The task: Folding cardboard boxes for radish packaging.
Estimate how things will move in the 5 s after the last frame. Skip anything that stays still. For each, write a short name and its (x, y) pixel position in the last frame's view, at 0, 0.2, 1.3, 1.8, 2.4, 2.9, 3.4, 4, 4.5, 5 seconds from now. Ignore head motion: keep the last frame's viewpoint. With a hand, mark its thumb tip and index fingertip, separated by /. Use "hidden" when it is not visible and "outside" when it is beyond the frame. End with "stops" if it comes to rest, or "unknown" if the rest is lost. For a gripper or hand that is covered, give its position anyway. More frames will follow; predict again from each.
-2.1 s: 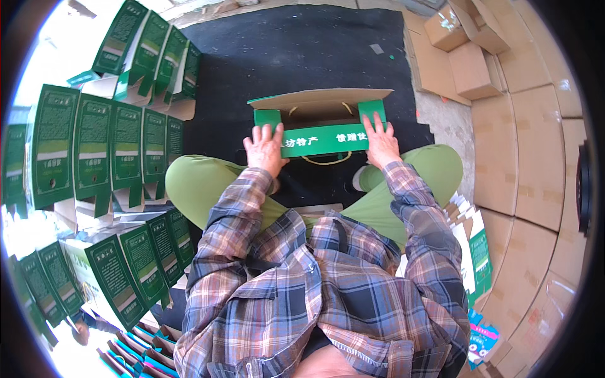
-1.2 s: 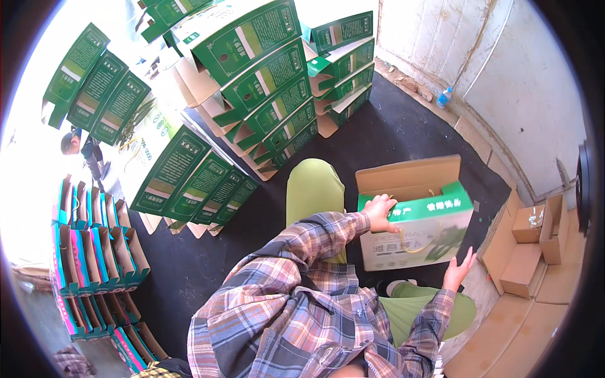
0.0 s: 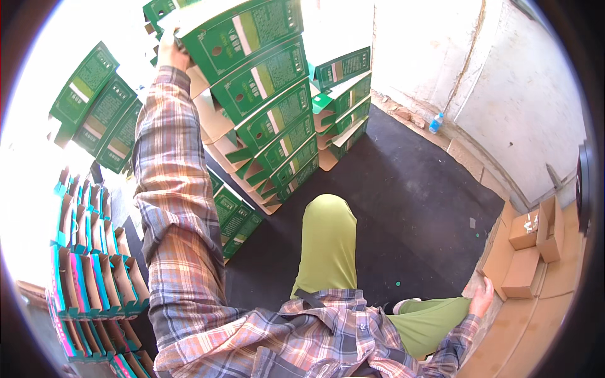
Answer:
green and white radish box: (236, 33) (229, 32) (335, 68) stops
green and white radish box: outside outside outside outside outside (497, 323) (456, 242) (432, 240) (440, 242) (431, 233)
left hand: (175, 21)/(180, 24) (172, 20)/(180, 22) (380, 177)/(387, 166) (390, 252)/(395, 246) (393, 254)/(398, 248) (393, 251)/(398, 244) (391, 194)/(388, 183) (389, 195)/(387, 189) (398, 220)/(400, 213) (382, 193)/(380, 190)
right hand: (478, 286)/(484, 276) (482, 295)/(487, 287) (455, 331)/(456, 331) outside outside (471, 362)/(472, 357) (484, 290)/(477, 282) (476, 268)/(467, 267) (461, 258)/(483, 260) (457, 266)/(470, 253)

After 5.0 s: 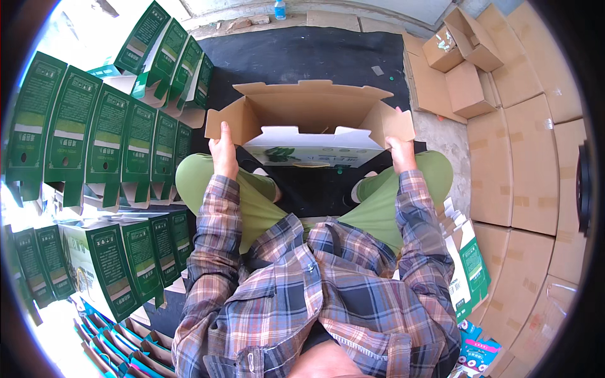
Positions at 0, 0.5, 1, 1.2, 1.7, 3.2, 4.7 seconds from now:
green and white radish box: (312, 123) (315, 127) (312, 128) (307, 128) (310, 129) (315, 142) (323, 133)
left hand: (227, 121)/(226, 117) (234, 113)/(232, 79) (263, 147)/(264, 127) (264, 148)/(265, 127) (267, 153)/(245, 120) (234, 113)/(237, 114) (271, 133)/(265, 124)
right hand: (389, 134)/(397, 109) (386, 138)/(391, 128) (378, 136)/(388, 117) (372, 142)/(370, 124) (373, 135)/(369, 127) (386, 118)/(379, 125) (385, 124)/(380, 121)

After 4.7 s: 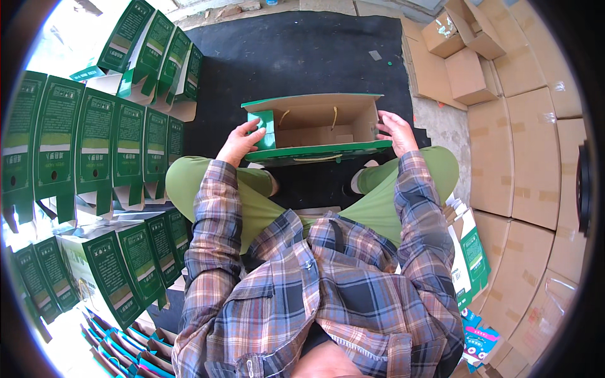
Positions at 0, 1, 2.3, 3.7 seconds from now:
green and white radish box: (318, 128) (312, 128) (310, 129) (169, 63)
left hand: (263, 127)/(257, 117) (277, 147)/(275, 127) (280, 159)/(276, 121) (140, 278)/(110, 217)
right hand: (383, 113)/(379, 110) (358, 152)/(353, 120) (351, 151)/(347, 119) (401, 128)/(403, 112)

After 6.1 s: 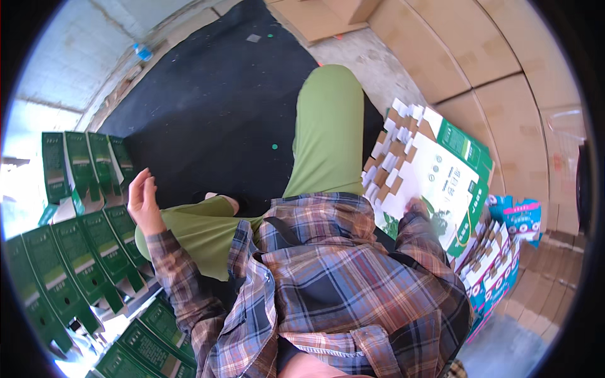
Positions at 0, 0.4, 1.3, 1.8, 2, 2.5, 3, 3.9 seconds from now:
green and white radish box: (442, 181) (442, 181) (416, 77) (217, 124) (204, 135) (194, 143) (180, 137) (175, 146)
left hand: (154, 178)/(151, 168) (181, 170)/(180, 163) (178, 174)/(174, 167) (112, 202)/(110, 186) (117, 198)/(118, 191) (145, 183)/(138, 176) (128, 195)/(130, 187) (122, 204)/(106, 204)
right hand: (420, 199)/(418, 201) (413, 212)/(409, 210) (447, 118)/(436, 111) (323, 62)/(300, 72) (297, 48)/(282, 67) (244, 86)/(279, 43) (264, 80)/(264, 44) (261, 80)/(263, 66)

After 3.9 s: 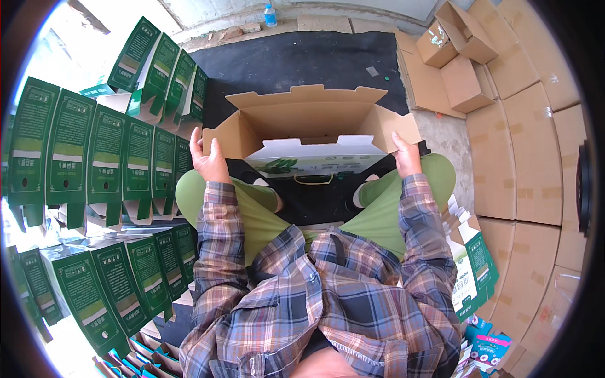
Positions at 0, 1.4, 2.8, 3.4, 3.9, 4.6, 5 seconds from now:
green and white radish box: (310, 130) hidden (311, 140) (313, 151) (312, 113) (316, 140) (319, 146)
left hand: (216, 136)/(198, 124) (207, 146)/(194, 132) unknown

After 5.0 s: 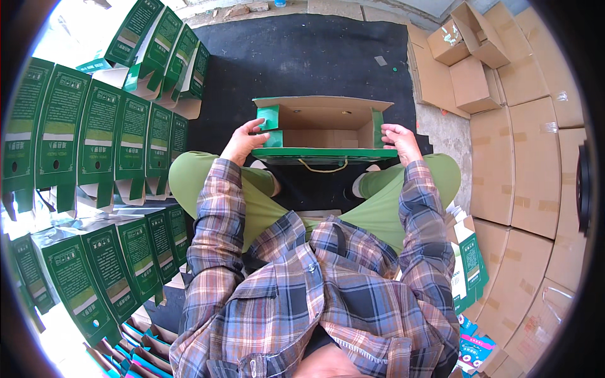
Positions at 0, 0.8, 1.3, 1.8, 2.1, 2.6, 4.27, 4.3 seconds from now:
green and white radish box: (323, 130) (318, 131) (316, 132) (319, 136) (324, 142) (294, 116) (53, 330) (53, 325)
left hand: (268, 131)/(263, 117) (269, 138)/(272, 124) (277, 158)/(281, 131) (280, 171)/(283, 133) (290, 179)/(288, 146) (280, 168)/(253, 133) unknown
right hand: (386, 127)/(383, 122) (364, 160)/(364, 125) (361, 157)/(358, 128) (365, 170)/(364, 131) (375, 160)/(373, 125) (406, 125)/(420, 112) (377, 136)/(377, 124) (378, 136)/(378, 125)

